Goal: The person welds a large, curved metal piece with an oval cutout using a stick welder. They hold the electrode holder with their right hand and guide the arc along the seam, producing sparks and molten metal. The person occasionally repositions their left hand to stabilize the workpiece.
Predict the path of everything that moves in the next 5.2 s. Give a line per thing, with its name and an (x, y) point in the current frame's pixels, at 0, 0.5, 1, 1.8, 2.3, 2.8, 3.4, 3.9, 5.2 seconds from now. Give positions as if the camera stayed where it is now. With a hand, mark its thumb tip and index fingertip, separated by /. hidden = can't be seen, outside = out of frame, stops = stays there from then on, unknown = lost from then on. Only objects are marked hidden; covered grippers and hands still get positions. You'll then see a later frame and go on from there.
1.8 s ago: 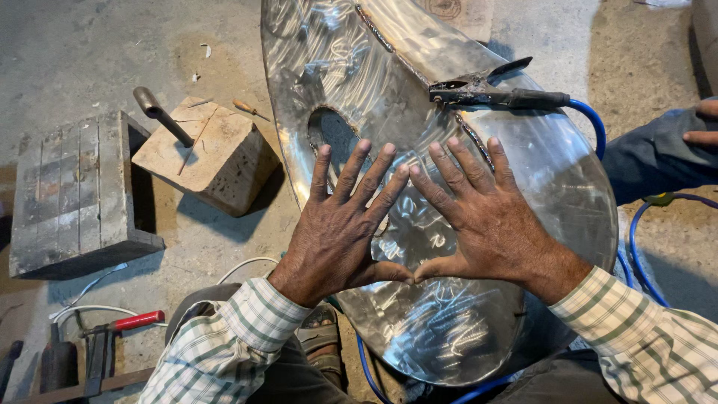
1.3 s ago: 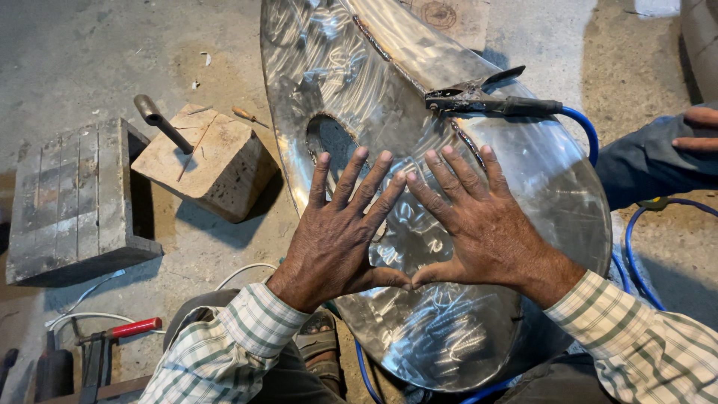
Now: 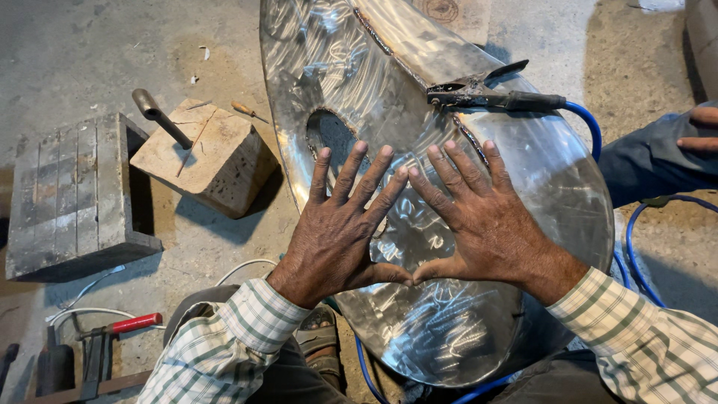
left hand: (414, 288)/(402, 169) (414, 287)/(401, 169) (413, 285)/(401, 168) (411, 283)/(402, 166) (395, 245)/(381, 130) (375, 218)/(360, 117) (382, 228)/(370, 122) (382, 229)/(369, 126) (304, 291)/(314, 301)
right hand: (416, 285)/(412, 172) (417, 284)/(411, 172) (417, 282)/(412, 172) (414, 278)/(410, 169) (400, 240)/(390, 135) (379, 214)/(368, 119) (387, 223)/(376, 125) (388, 223)/(379, 127) (363, 333)/(350, 293)

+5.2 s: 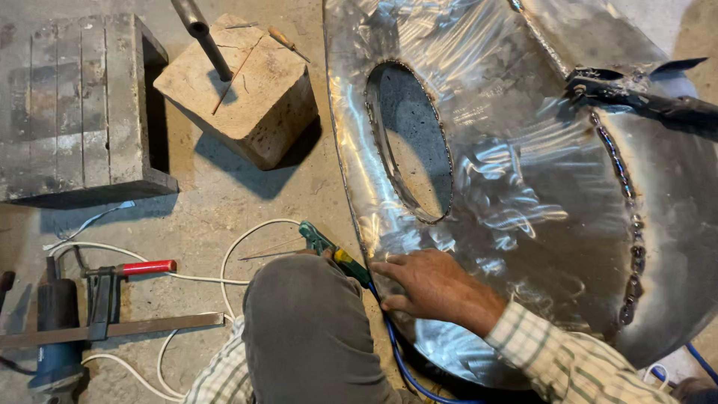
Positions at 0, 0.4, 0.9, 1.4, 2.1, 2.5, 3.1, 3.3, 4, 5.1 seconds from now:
green electrode holder with welding rod: (332, 251) (290, 215) (484, 245) (492, 278) (471, 279) (472, 266) (434, 289) (435, 295) (433, 283) (430, 254)
left hand: (320, 253)/(326, 262) (283, 237)/(288, 242) (469, 282)/(464, 256) (480, 323)/(478, 288) (472, 315)/(462, 277) (487, 306)/(475, 269) (438, 294)/(433, 273) (441, 298)/(436, 277) (438, 289)/(434, 269) (442, 284)/(440, 275)
right hand: (389, 312)/(377, 267) (337, 264)/(352, 217) (483, 296)/(494, 238) (475, 328)/(506, 273) (446, 319)/(486, 269) (452, 302)/(496, 252) (425, 324)/(458, 275) (438, 337)/(456, 275) (422, 317)/(456, 261) (435, 289)/(447, 253)

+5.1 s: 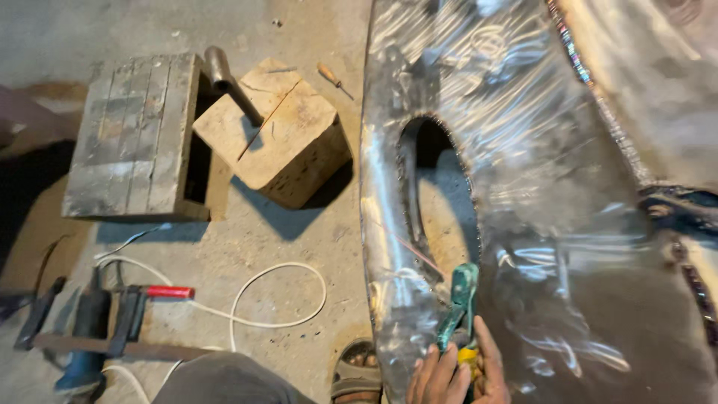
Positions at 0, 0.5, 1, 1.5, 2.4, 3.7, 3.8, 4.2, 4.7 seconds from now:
green electrode holder with welding rod: (461, 320) outside outside outside outside outside outside outside outside
left hand: (467, 364)/(464, 354) (485, 344)/(485, 324) (504, 346)/(506, 322) (499, 353)/(500, 323) (504, 373)/(496, 328) (495, 370)/(488, 330) (496, 371)/(489, 331) (498, 379)/(490, 335) (495, 385)/(489, 340)
right hand: (460, 365)/(481, 324) outside outside outside outside outside outside outside outside

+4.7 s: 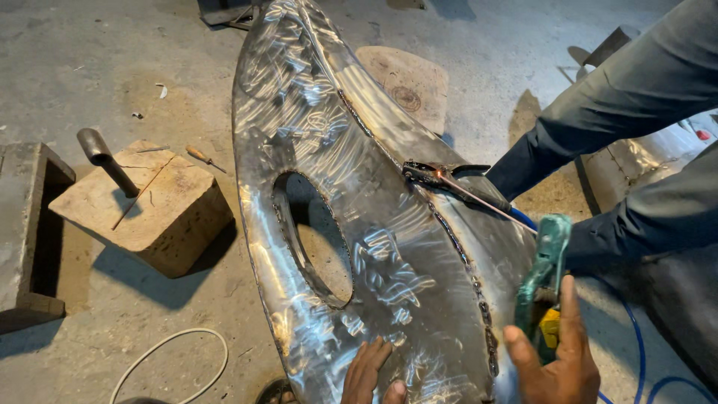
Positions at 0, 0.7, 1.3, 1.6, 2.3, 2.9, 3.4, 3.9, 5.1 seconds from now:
green electrode holder with welding rod: (542, 290) (553, 299) (509, 306) (609, 284) outside outside outside (594, 253) (569, 237)
black ground clamp with blue cable: (454, 185) (454, 185) (454, 185) (454, 185) (550, 276) (450, 188) (437, 199) (462, 218) (462, 218)
left hand: (397, 379)/(384, 347) (389, 370)/(375, 341) (382, 365)/(376, 344) (429, 345)/(403, 290) (495, 297)/(491, 281) (449, 208)/(431, 222) (446, 212)/(429, 240) outside/(370, 388) (329, 403)/(321, 401)
right hand: (511, 331)/(572, 284) (501, 332)/(571, 286) (497, 354)/(530, 314) (549, 355)/(641, 269) outside outside outside (544, 298)/(633, 239) (535, 280)/(591, 227)

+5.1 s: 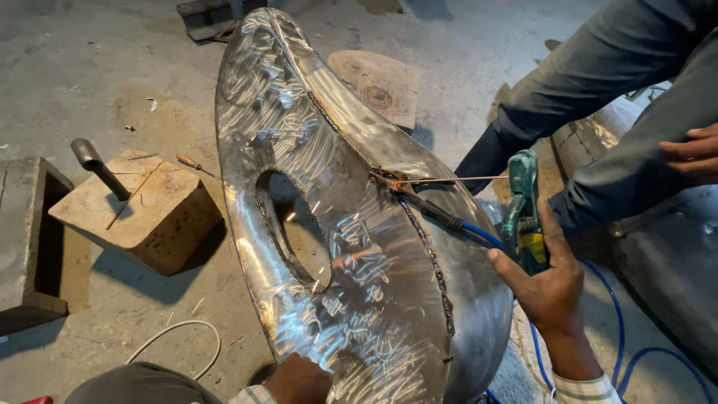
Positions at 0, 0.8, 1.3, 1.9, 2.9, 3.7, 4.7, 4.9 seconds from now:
green electrode holder with welding rod: (524, 213) (524, 212) (526, 213) (417, 314) (336, 321) (333, 314) stops
left hand: (322, 391)/(315, 389) (319, 391)/(313, 392) (318, 393)/(312, 395) outside (332, 370)/(293, 339) (336, 373)/(294, 345) stops
right hand: (496, 254)/(544, 203) (495, 247)/(541, 197) (499, 247)/(533, 204) (416, 361)/(435, 282) (306, 368)/(353, 313) (303, 356)/(349, 306) stops

